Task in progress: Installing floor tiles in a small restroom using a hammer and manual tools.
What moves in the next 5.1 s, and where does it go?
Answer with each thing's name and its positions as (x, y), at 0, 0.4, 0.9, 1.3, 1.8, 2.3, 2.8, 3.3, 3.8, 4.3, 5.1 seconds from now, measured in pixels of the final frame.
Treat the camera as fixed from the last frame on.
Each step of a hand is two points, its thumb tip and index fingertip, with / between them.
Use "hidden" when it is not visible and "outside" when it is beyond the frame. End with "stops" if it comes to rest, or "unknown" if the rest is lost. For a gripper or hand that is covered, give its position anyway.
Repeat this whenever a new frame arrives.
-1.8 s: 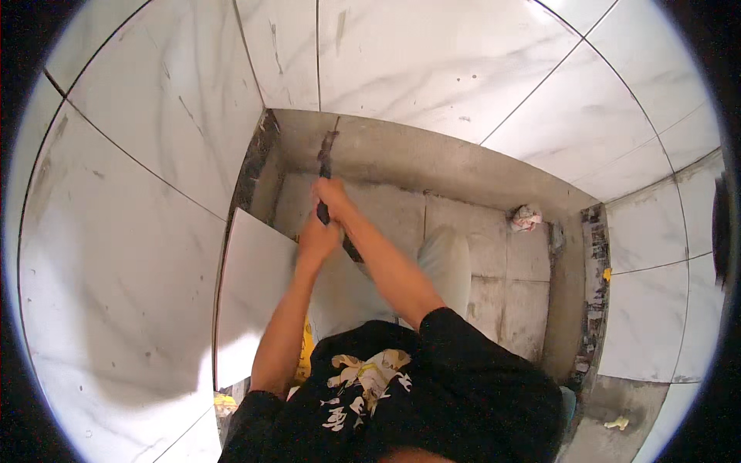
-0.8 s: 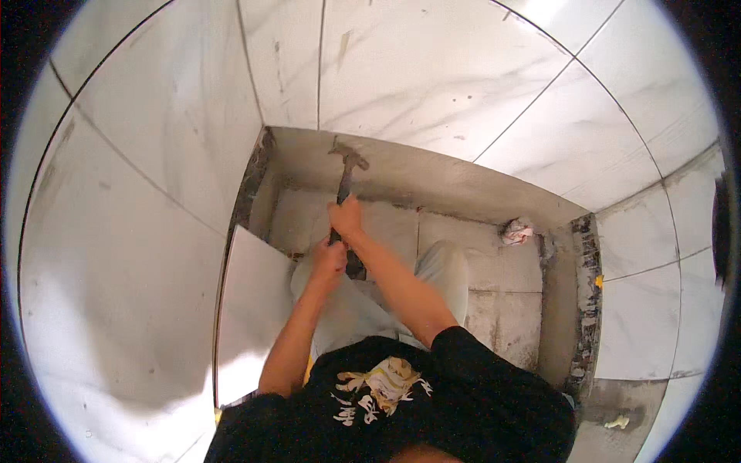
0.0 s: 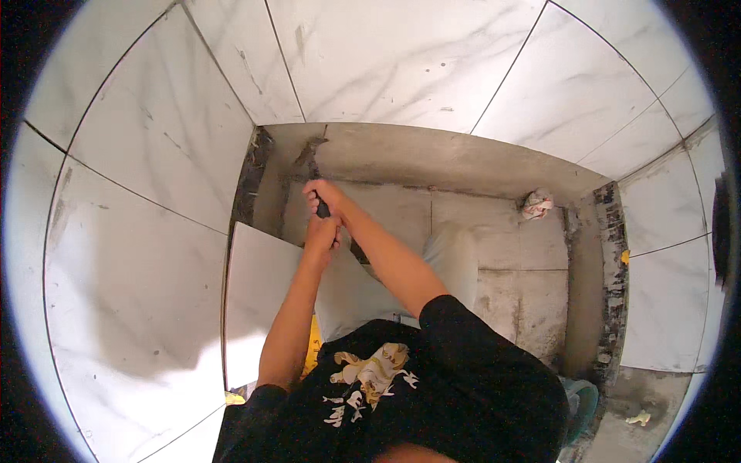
claw hammer with black handle: (316, 182) (312, 180) (312, 177) (310, 180) (310, 180) (310, 180) (315, 181) (321, 178) (300, 216) (364, 200) (360, 186)
left hand: (338, 221)/(337, 221) (333, 219)/(329, 222) (327, 223)/(323, 218) (322, 226)/(318, 227) (319, 228)/(314, 223) (316, 230)/(313, 220) (320, 228)/(317, 224) (329, 229)/(325, 230) (316, 243)/(310, 239) (342, 263)/(320, 250) (348, 264)/(318, 243)
right hand: (305, 186)/(310, 190) (303, 187)/(308, 191) (301, 191)/(309, 194) (301, 191)/(300, 197) (305, 191)/(303, 197) (299, 190)/(298, 195) (304, 192)/(307, 199) (311, 178)/(321, 189) (297, 223)/(300, 228) (360, 197)/(363, 205) (352, 173)/(351, 184)

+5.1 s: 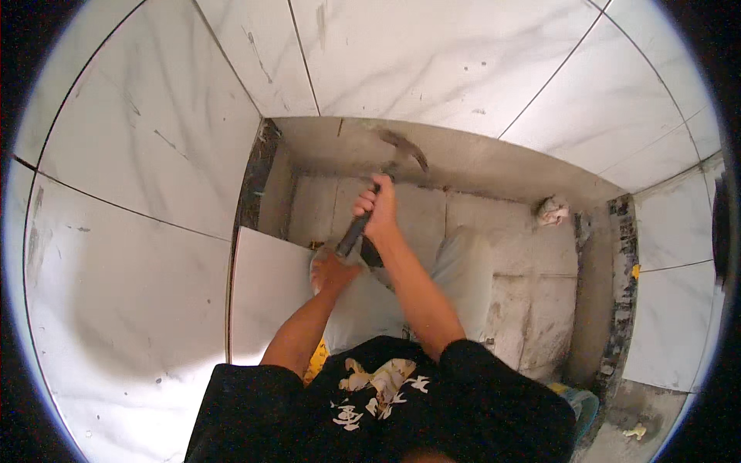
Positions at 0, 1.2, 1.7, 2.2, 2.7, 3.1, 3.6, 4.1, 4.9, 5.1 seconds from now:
claw hammer with black handle: (379, 189) (393, 197) (371, 196) (360, 188) (386, 189) (416, 245) (406, 270) (407, 272) (356, 177) (322, 188)
left hand: (359, 268)/(327, 245) (363, 264)/(329, 250) (360, 266)/(327, 248) (362, 266)/(327, 250) (360, 266)/(328, 249) (337, 198)/(326, 189) (328, 135)/(328, 128) (348, 210)/(333, 200) (363, 271)/(336, 248) (363, 270)/(337, 245)
right hand: (370, 174)/(369, 186) (371, 187)/(379, 197) (372, 183)/(376, 191) (357, 184)/(366, 194) (362, 180)/(365, 186) (406, 249)/(411, 255) (401, 272)/(398, 279) (402, 274)/(399, 282) (335, 186)/(357, 177) (333, 195)/(353, 189)

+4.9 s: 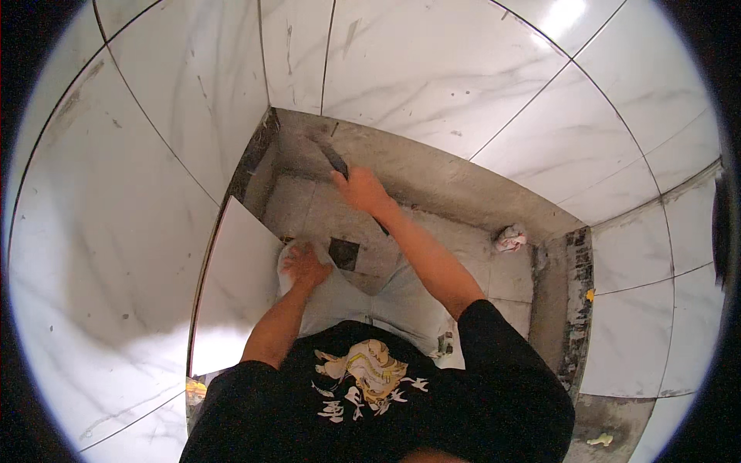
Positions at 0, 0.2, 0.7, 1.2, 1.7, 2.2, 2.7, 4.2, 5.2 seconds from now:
claw hammer with black handle: (344, 171) (312, 176) (335, 176) (356, 206) (329, 196) (356, 190) (316, 185) (376, 194) (346, 178)
right hand: (325, 175)/(343, 173) (321, 183)/(338, 183) (332, 191)/(347, 188) (340, 196)/(335, 205) (335, 191)/(335, 197) (341, 197)/(344, 203) (302, 188)/(306, 194) (369, 174)/(364, 181) (326, 177)/(333, 186)

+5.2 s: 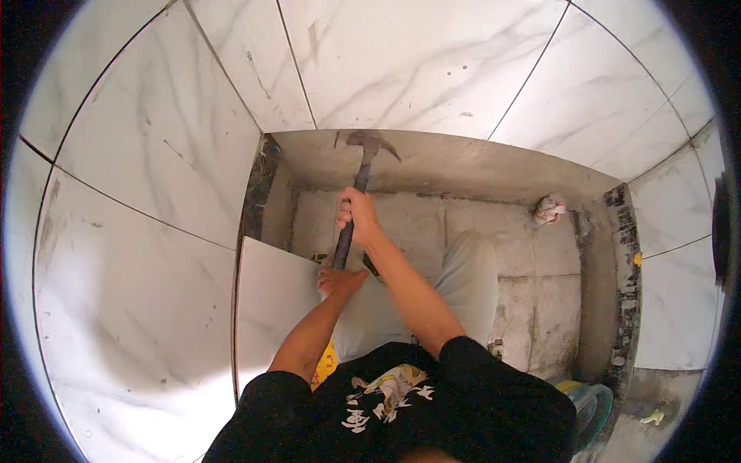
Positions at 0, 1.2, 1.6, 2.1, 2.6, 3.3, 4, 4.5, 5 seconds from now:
claw hammer with black handle: (359, 190) (378, 205) (381, 225) (329, 204) (314, 203) (380, 218) (347, 202) (370, 195) (386, 212)
right hand: (338, 193)/(348, 201) (365, 191)/(367, 199) (371, 231)/(378, 234) (319, 213)/(327, 204) (308, 206)/(314, 207) (369, 215)/(372, 220) (343, 196)/(354, 203) (355, 196)/(355, 200) (364, 201)/(364, 205)

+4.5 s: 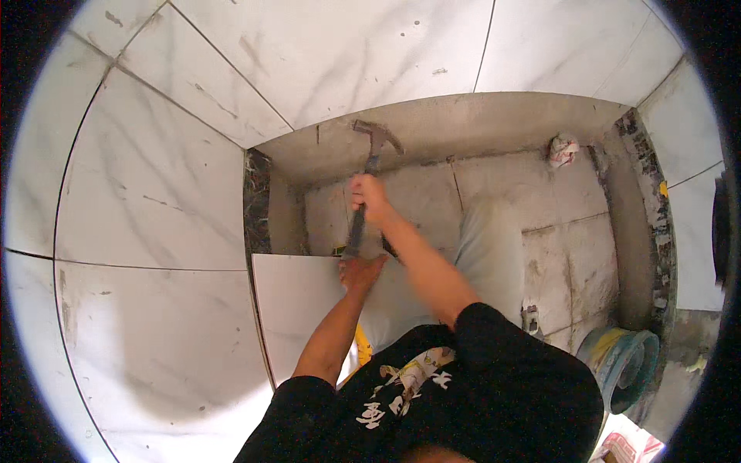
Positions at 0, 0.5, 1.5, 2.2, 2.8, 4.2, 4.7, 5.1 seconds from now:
claw hammer with black handle: (367, 181) (388, 193) (365, 183) (356, 185) (380, 205) (444, 233) (440, 233) (435, 226)
loose white ceramic tile: (296, 309) (296, 309) (296, 309) (296, 309) (296, 309) (303, 324) stops
left hand: (384, 259)/(346, 253) (385, 257)/(350, 248) (385, 258)/(348, 251) (384, 257)/(348, 248) (385, 259)/(348, 246) (283, 350)/(264, 349) (284, 361)/(274, 352) (281, 366)/(273, 358)
right hand: (352, 185)/(352, 189) (363, 188)/(364, 191) (354, 184)/(355, 188) (349, 187)/(352, 193) (369, 210)/(373, 210) (424, 228)/(432, 226) (421, 229)/(427, 229) (420, 221)/(428, 221)

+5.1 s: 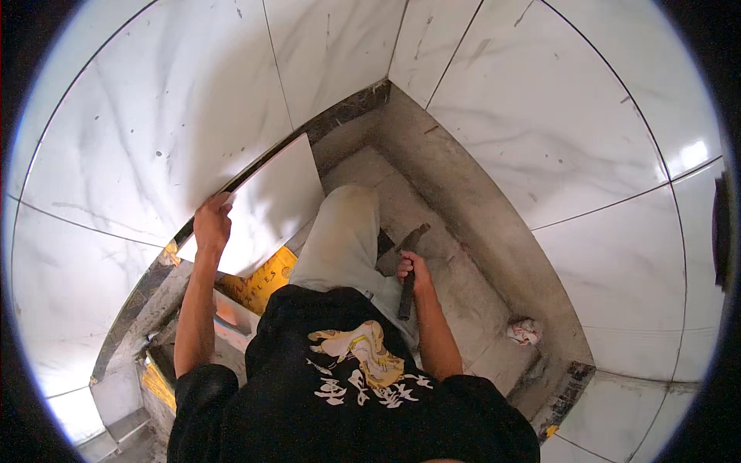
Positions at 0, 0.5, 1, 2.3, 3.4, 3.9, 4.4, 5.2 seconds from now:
claw hammer with black handle: (410, 265) (405, 261) (406, 263) (405, 263) (405, 259) (406, 258) (402, 260) (424, 195)
loose white ceramic tile: (265, 206) (266, 205) (256, 211) (243, 221) (244, 218) (257, 215) (252, 221) (263, 207)
left hand: (224, 208)/(227, 195) (224, 207)/(227, 195) (230, 210)/(232, 199) (174, 254)/(186, 252) (186, 257)/(187, 252) (216, 257)/(212, 260) (208, 268)/(203, 269) (361, 219)/(347, 194)
right hand: (406, 251)/(410, 257) (399, 251)/(404, 255) (398, 249)/(402, 252) (398, 247)/(403, 250) (398, 245)/(403, 249) (401, 247)/(406, 250) (397, 248)/(399, 253) (416, 184)/(416, 194)

